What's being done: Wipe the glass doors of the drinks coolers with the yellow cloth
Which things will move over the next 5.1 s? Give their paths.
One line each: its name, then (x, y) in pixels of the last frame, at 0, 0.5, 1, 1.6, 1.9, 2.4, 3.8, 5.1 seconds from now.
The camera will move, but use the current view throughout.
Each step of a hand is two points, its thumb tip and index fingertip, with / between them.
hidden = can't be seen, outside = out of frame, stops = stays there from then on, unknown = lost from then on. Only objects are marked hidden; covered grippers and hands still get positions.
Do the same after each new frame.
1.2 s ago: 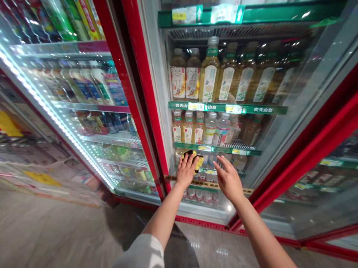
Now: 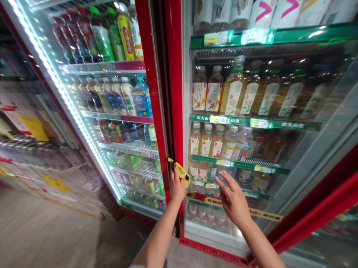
yellow and black cloth: (180, 173) (183, 181) (184, 184) (186, 178) (193, 182) (208, 181) (261, 187) (294, 199)
left hand: (181, 176)/(174, 165) (185, 181)/(176, 172) (186, 185)/(179, 176) (191, 179)/(184, 171) (197, 185)/(197, 177) (210, 187)/(216, 181) (260, 195)/(274, 191) (294, 203)/(307, 198)
right hand: (223, 191)/(214, 179) (223, 197)/(213, 188) (213, 194)/(205, 187) (218, 197)/(212, 192) (225, 197)/(218, 191) (236, 198)/(230, 193) (281, 205)/(273, 194) (322, 229)/(310, 217)

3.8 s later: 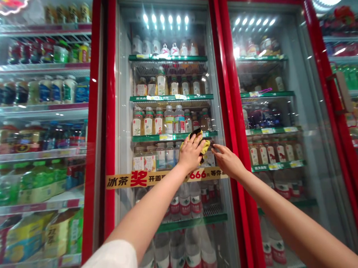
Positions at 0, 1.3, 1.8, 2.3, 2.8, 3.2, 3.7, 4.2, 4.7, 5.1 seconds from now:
yellow and black cloth: (196, 144) (222, 143) (231, 146) (234, 171) (224, 160) (197, 154) (179, 159) (156, 161) (137, 165) (126, 165)
left hand: (200, 156)/(206, 142) (224, 146)/(228, 137) (231, 153)/(236, 141) (232, 177)/(241, 169) (226, 166)/(232, 156) (202, 164)/(201, 148) (184, 171)/(185, 153) (164, 169)/(162, 153) (146, 172)/(143, 156) (135, 172)/(130, 157)
right hand: (219, 156)/(210, 150) (249, 156)/(238, 151) (251, 151)/(240, 145) (254, 158)/(244, 152) (237, 160)/(229, 155) (225, 161)/(215, 152) (212, 163)/(203, 152) (197, 165)/(191, 158) (181, 168)/(174, 160) (171, 171)/(164, 162)

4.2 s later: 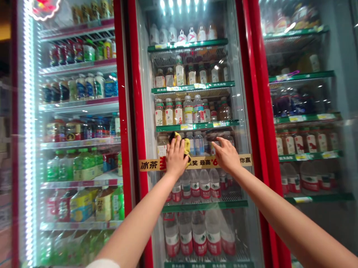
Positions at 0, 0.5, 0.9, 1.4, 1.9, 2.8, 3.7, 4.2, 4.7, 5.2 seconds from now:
yellow and black cloth: (180, 146) (163, 150) (153, 150) (147, 154) (148, 148) (150, 166) (180, 171) (194, 160) (210, 143) (212, 138)
left hand: (187, 153)/(184, 139) (171, 156)/(167, 142) (161, 156)/(156, 143) (154, 158)/(147, 146) (153, 154)/(149, 142) (157, 171)/(150, 157) (183, 181)/(186, 165) (200, 174)/(203, 158) (216, 153)/(216, 138) (219, 148)/(218, 133)
right hand: (219, 151)/(212, 144) (203, 153)/(196, 146) (194, 155)/(187, 147) (191, 157)/(186, 151) (181, 161)/(177, 155) (185, 163)/(174, 158) (206, 165)/(198, 158) (220, 167)/(210, 160) (233, 165)/(222, 159) (244, 164)/(231, 158)

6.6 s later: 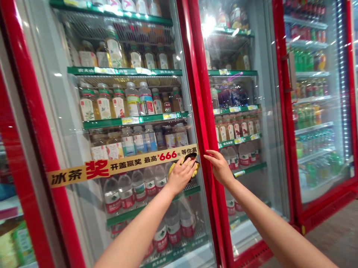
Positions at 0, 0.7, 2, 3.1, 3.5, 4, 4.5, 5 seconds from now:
yellow and black cloth: (186, 167) (202, 155) (205, 176) (183, 174) (162, 186) (142, 193) (125, 198) (97, 200)
left hand: (189, 174)/(199, 166) (203, 159)/(208, 148) (204, 182)/(212, 172) (182, 183)/(188, 170) (165, 198)/(169, 178) (146, 205)/(149, 183) (127, 210)/(128, 188) (104, 209)/(100, 189)
right hand: (213, 161)/(202, 157) (221, 155)/(211, 148) (222, 169)/(211, 161) (192, 174)/(182, 165) (185, 177)/(173, 168) (169, 181)/(156, 174) (155, 188)/(141, 181) (142, 190)/(127, 185)

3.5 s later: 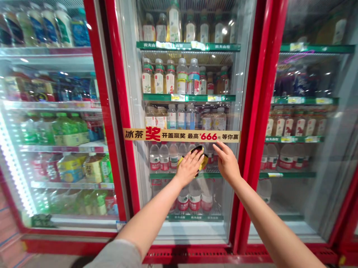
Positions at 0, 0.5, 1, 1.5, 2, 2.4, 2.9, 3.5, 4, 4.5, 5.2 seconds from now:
yellow and black cloth: (196, 159) (179, 159) (166, 159) (148, 154) (136, 155) (138, 179) (136, 164) (137, 176) (137, 157) (148, 157) (180, 160)
left hand: (196, 169)/(203, 154) (180, 169)/(186, 153) (167, 168)/(170, 152) (151, 162)/(151, 146) (142, 158)/(134, 144) (143, 181)/(133, 168) (142, 166)/(131, 153) (142, 181)/(139, 165) (142, 158)/(132, 145) (156, 159)/(149, 145) (184, 170)/(190, 156)
right hand: (221, 157)/(211, 146) (205, 155)/(195, 147) (192, 158)/(181, 149) (182, 157)/(171, 149) (171, 156)/(161, 150) (171, 165)/(163, 158) (172, 163)/(165, 155) (172, 163)/(165, 155) (175, 165)/(166, 156) (189, 167)/(180, 159) (209, 167)/(197, 158)

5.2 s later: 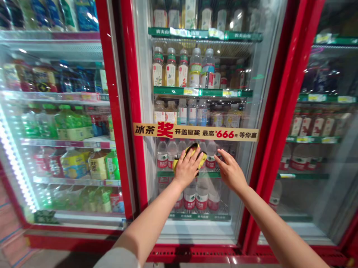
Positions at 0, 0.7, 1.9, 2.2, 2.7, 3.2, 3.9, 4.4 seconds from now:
yellow and black cloth: (192, 157) (218, 153) (227, 165) (247, 155) (246, 161) (245, 170) (242, 177) (241, 180)
left hand: (196, 168)/(203, 153) (216, 159)/(215, 144) (204, 180)/(209, 156) (210, 179)/(222, 156) (211, 177)/(223, 156) (211, 179)/(224, 157) (208, 194)/(220, 179) (211, 194)/(219, 178)
right hand: (223, 166)/(211, 156) (222, 171)/(219, 157) (221, 171)/(219, 161) (238, 161)/(241, 150) (239, 169)/(243, 156) (236, 175)/(241, 164) (237, 182)/(237, 171) (238, 187)/(233, 175)

